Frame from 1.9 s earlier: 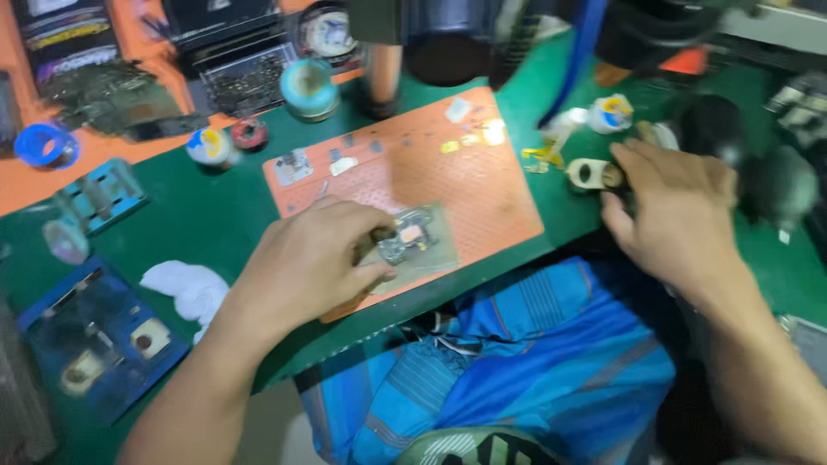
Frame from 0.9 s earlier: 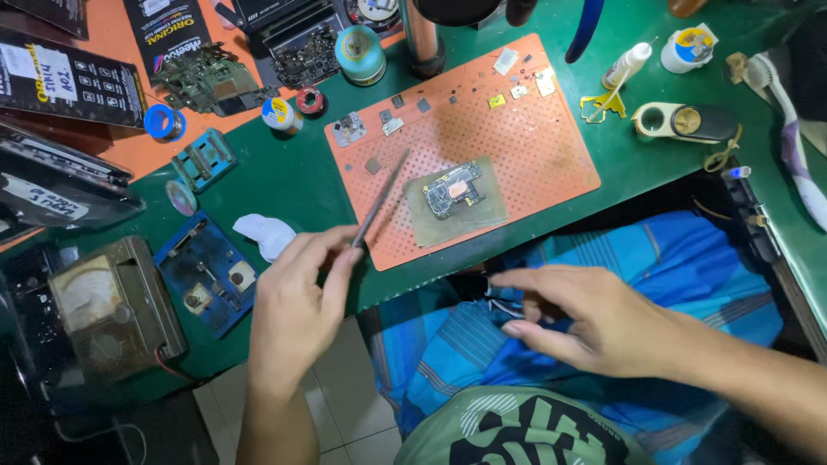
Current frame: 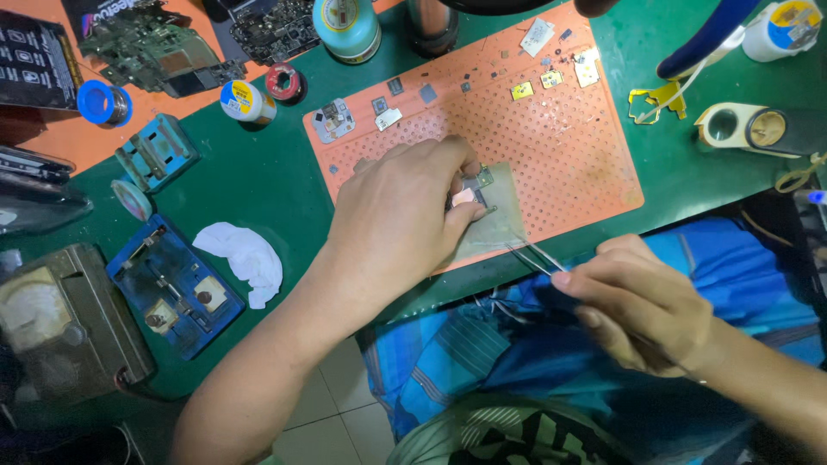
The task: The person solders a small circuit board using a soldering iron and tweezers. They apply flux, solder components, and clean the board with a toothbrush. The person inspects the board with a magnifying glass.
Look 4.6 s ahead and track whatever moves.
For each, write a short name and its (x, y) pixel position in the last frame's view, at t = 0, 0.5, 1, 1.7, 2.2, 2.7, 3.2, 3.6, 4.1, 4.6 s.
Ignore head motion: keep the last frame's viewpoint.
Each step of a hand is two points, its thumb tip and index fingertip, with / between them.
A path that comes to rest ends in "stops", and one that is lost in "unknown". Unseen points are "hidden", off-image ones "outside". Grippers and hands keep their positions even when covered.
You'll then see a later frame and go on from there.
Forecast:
small green circuit board: (468, 194) (476, 180) (462, 185) (457, 183) (456, 183) (451, 183) stops
metal tweezers with red grip: (563, 274) (660, 302) (560, 279) (519, 278) stops
left hand: (479, 208)/(463, 175) (478, 196)/(458, 177) (435, 225)/(448, 161) (409, 210)/(422, 173) (397, 212)/(422, 173) (385, 214)/(417, 176) (377, 211)/(410, 179) (400, 205)/(414, 179) (389, 201)/(415, 181) (389, 203)/(415, 180)
right hand: (589, 315)/(567, 279) (587, 286)/(585, 247) (505, 258)/(500, 239) (485, 252)/(478, 239) stops

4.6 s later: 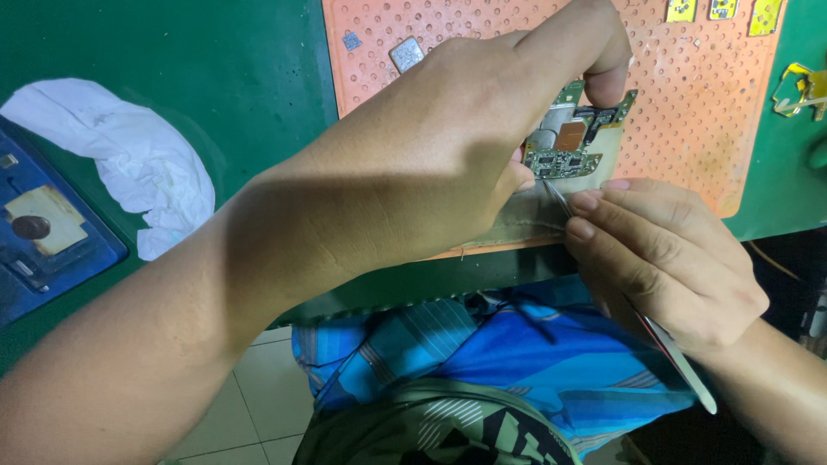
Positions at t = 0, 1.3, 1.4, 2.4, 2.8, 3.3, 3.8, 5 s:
small green circuit board: (570, 134) (568, 135) (567, 135) (568, 133) (579, 125) (567, 123) (561, 123) (562, 154)
metal tweezers with red grip: (629, 298) (627, 299) (628, 299) (635, 302) (669, 310) (723, 337) (769, 342) hidden
left hand: (506, 143)/(597, 113) (525, 144)/(589, 116) (524, 152)/(589, 116) (536, 139)/(588, 113) (500, 173)/(601, 101) (534, 170)/(608, 80) (550, 204)/(560, 90) (543, 190)/(590, 100)
right hand: (573, 249)/(572, 230) (571, 244)/(568, 231) (573, 248)/(570, 232) (580, 255)/(575, 231) (597, 250)/(605, 230) (638, 267)/(644, 234) (704, 290)/(685, 262) unknown

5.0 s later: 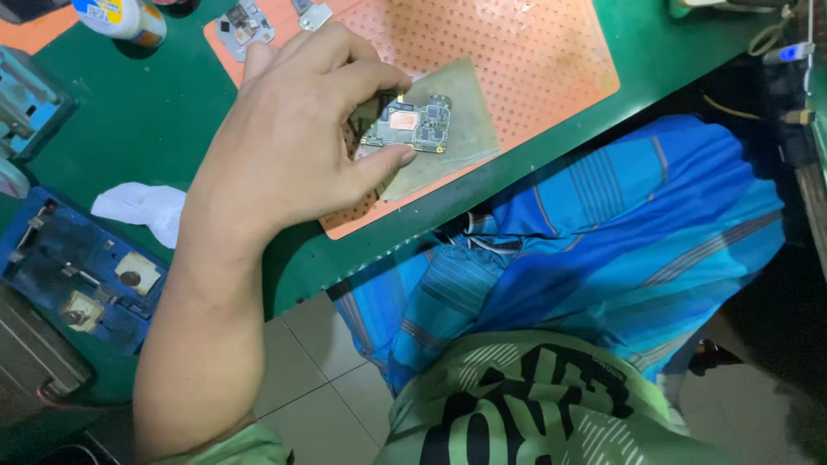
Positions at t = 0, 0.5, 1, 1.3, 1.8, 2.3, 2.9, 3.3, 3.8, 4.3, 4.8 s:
small green circuit board: (406, 124) (405, 127) (395, 134) (402, 145) (401, 149) (399, 150) (398, 149) stops
purple and white toothbrush: hidden hidden (722, 185) (485, 198) (473, 199) (467, 186) (466, 190) (477, 205) (445, 182) (465, 185) (490, 207)
left hand: (407, 154)/(404, 80) (403, 140)/(400, 97) (387, 156)/(381, 117) (412, 180)/(381, 146) (415, 188)/(380, 151) (414, 186)/(383, 153) (409, 184)/(379, 149) (407, 185)/(378, 150) (403, 183)/(374, 150) (401, 182)/(379, 148) (394, 180)/(379, 141)

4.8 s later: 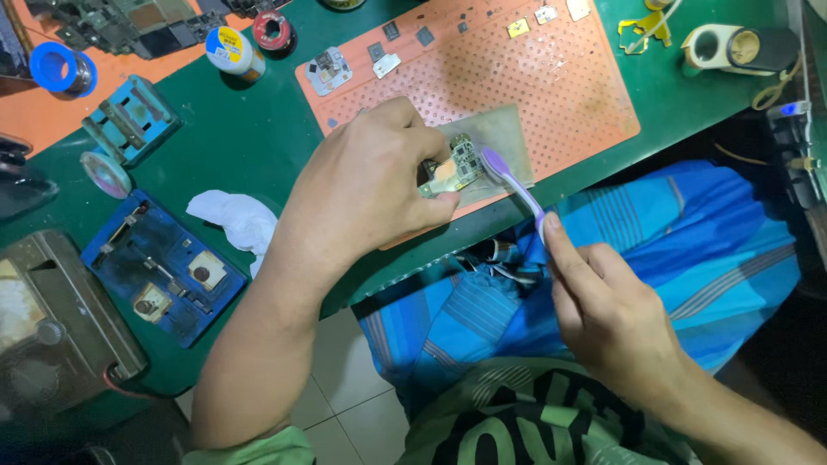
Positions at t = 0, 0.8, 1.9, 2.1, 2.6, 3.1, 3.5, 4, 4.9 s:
small green circuit board: (448, 168) (450, 162) (459, 172) (493, 153) (617, 58) (593, 75) (582, 77) (579, 81) (584, 85)
cream and black folding magnifier: (740, 48) (740, 48) (740, 48) (740, 48) outside (697, 147) (723, 149) stops
purple and white toothbrush: (539, 214) (564, 229) outside outside stops
left hand: (447, 196)/(436, 163) (430, 167)/(432, 169) (463, 185)/(471, 172) (486, 163)/(499, 137) (613, 67)/(613, 37) (575, 101)/(581, 32) (573, 101)/(578, 22) (573, 100)/(577, 22) (575, 104)/(585, 38)
right hand: (552, 273)/(546, 224) (579, 263)/(573, 237) outside (798, 77)/outside outside (677, 186)/(706, 108) (681, 174)/(722, 71) (673, 178)/(658, 87) (677, 182)/(656, 96)

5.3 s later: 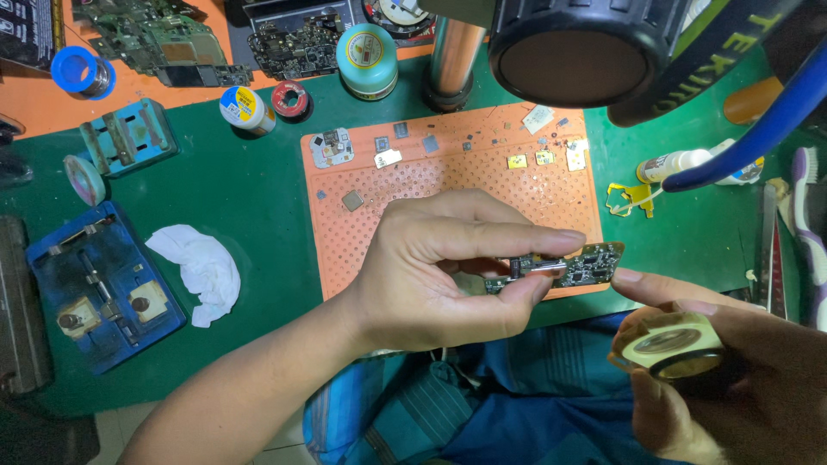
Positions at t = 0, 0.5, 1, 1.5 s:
left hand: (546, 279)/(566, 239) (548, 281)/(567, 228) (550, 304)/(576, 236) (548, 304)/(571, 231)

